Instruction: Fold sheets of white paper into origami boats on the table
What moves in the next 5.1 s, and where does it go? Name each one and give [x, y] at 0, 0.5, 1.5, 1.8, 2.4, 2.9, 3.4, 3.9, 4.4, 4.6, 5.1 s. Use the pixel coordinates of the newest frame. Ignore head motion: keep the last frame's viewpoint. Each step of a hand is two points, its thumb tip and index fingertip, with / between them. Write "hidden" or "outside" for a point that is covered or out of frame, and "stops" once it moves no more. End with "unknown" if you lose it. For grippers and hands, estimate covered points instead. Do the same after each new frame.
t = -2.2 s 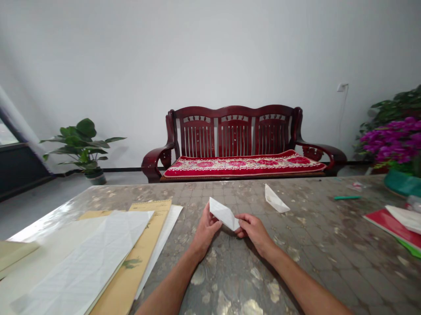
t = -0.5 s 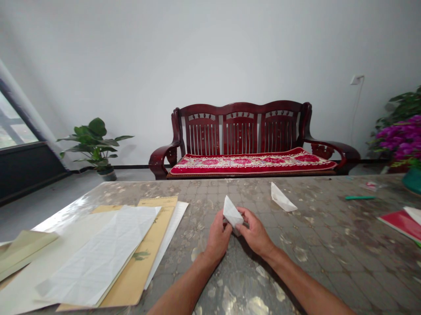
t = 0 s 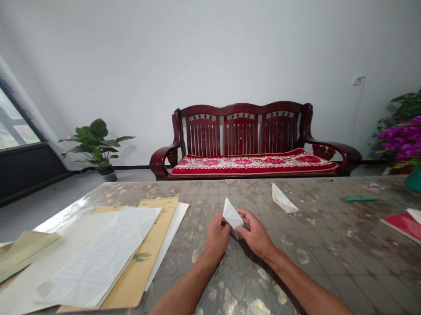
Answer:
white paper boat: [232, 216] [232, 220] [231, 211] [231, 214] [233, 223] [232, 219] [235, 222] [235, 223] [232, 222] [234, 221] [288, 186]
left hand: [229, 222]/[232, 218] [226, 224]/[228, 225] [226, 211]/[227, 208] [235, 217]/[226, 207] [216, 211]/[219, 211] [213, 210]/[217, 214] [216, 209]/[220, 214] [218, 211]/[219, 214] [218, 212]/[220, 214] [213, 209]/[217, 209] [218, 212]/[217, 210]
right hand: [238, 229]/[234, 211] [238, 231]/[233, 213] [233, 230]/[230, 227] [235, 230]/[231, 227] [253, 234]/[243, 216] [250, 225]/[249, 228] [251, 227]/[246, 217] [256, 228]/[248, 223] [254, 226]/[245, 222] [255, 224]/[248, 224] [305, 197]/[303, 195]

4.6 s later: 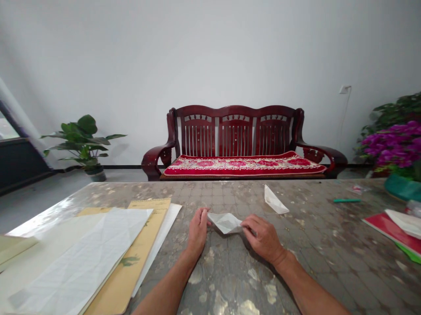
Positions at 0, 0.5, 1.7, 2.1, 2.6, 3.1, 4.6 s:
white paper boat: [226, 223] [279, 188] [287, 200] stops
left hand: [206, 211]/[210, 211] [211, 214]/[210, 212] [262, 212]/[267, 201] [272, 212]/[274, 202] [271, 210]/[272, 208] [272, 212]/[272, 206] [271, 210]/[273, 210]
right hand: [247, 226]/[240, 225] [295, 199]/[293, 197] [299, 209]/[295, 204] stops

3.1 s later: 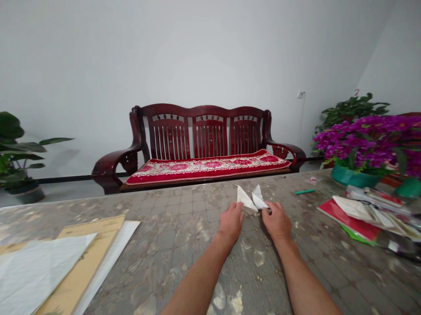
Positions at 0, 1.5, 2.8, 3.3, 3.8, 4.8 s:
white paper boat: [259, 199] [257, 199] [257, 198] [260, 198] [246, 197] [207, 234]
left hand: [243, 213]/[243, 208] [242, 212]/[244, 211] [239, 213]/[245, 206] [238, 212]/[243, 206] [227, 206]/[223, 195] [201, 230]/[203, 224]
right hand: [266, 208]/[264, 203] [268, 207]/[264, 204] [269, 208]/[264, 203] [267, 208]/[264, 202] [259, 204]/[257, 203] [213, 230]/[213, 232]

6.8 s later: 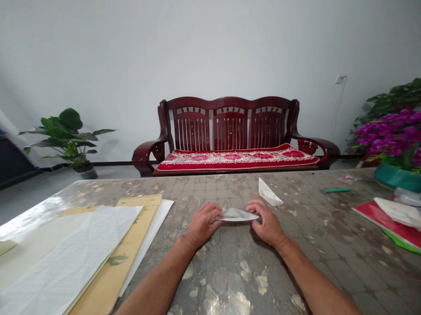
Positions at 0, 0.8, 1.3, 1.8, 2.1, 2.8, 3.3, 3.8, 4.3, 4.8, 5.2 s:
white paper boat: [236, 215] [232, 215] [234, 217] [232, 218] [233, 204] [227, 203] [230, 205] [232, 203] [228, 205] stops
left hand: [221, 220]/[223, 220] [221, 221]/[226, 222] [210, 220]/[222, 216] [208, 219]/[219, 217] [216, 211]/[212, 191] [228, 211]/[222, 190] [227, 209]/[221, 197] [228, 207]/[228, 210] [226, 205]/[224, 210] [225, 204]/[225, 207] [221, 197]/[223, 200]
right hand: [257, 223]/[247, 212] [244, 222]/[242, 224] [250, 226]/[244, 220] [251, 224]/[248, 227] [246, 212]/[247, 216] [240, 213]/[240, 219] [239, 214]/[242, 221] [241, 215]/[241, 221] [239, 218]/[237, 223] stops

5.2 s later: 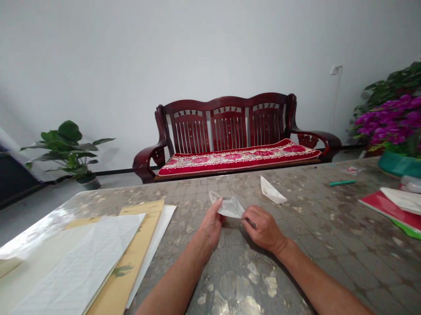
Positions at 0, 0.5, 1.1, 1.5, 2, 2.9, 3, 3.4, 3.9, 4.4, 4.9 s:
white paper boat: [229, 207] [226, 207] [239, 192] [288, 176] [285, 186] [286, 188] [286, 188] [286, 188] [285, 187] [289, 191] [289, 191]
off-white paper boat: [272, 192] [272, 192] [272, 192] [272, 192] [272, 192] [272, 192] [272, 192] [272, 192] [272, 192] [265, 191] [230, 217]
left hand: [223, 199]/[226, 202] [215, 197]/[220, 201] [224, 200]/[220, 198] [226, 208]/[221, 203] [227, 210]/[224, 208] [228, 213]/[225, 210] [228, 213]/[226, 210] [229, 215]/[227, 211] [234, 223]/[237, 218] [221, 219]/[223, 216] [220, 213]/[220, 200]
right hand: [244, 219]/[244, 224] [244, 219]/[244, 224] [257, 204]/[252, 203] [296, 188]/[291, 185] [297, 197]/[292, 191] [298, 198]/[297, 186] [298, 198]/[297, 185] [300, 202]/[298, 188] [293, 200]/[290, 192] [279, 202]/[271, 199] [249, 221]/[242, 225]

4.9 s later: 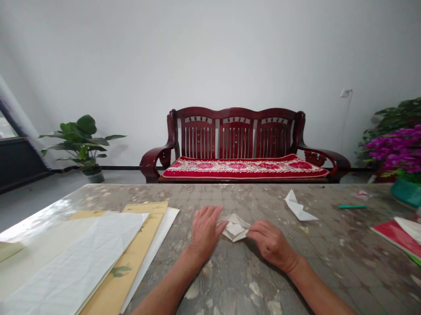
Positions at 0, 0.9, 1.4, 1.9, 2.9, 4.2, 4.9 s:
off-white paper boat: [236, 228] [230, 240] [232, 241] [233, 241] [237, 242] [233, 231] [236, 232]
left hand: [224, 222]/[224, 209] [225, 233]/[225, 239] [225, 245]/[226, 244] [215, 248]/[221, 247] [234, 271]/[237, 242] [219, 223]/[220, 219] [230, 241]/[227, 239]
right hand: [254, 235]/[246, 238] [238, 230]/[240, 239] [243, 240]/[235, 238] [251, 257]/[241, 236] [240, 269]/[239, 239] [249, 239]/[243, 239] [246, 236]/[244, 242]

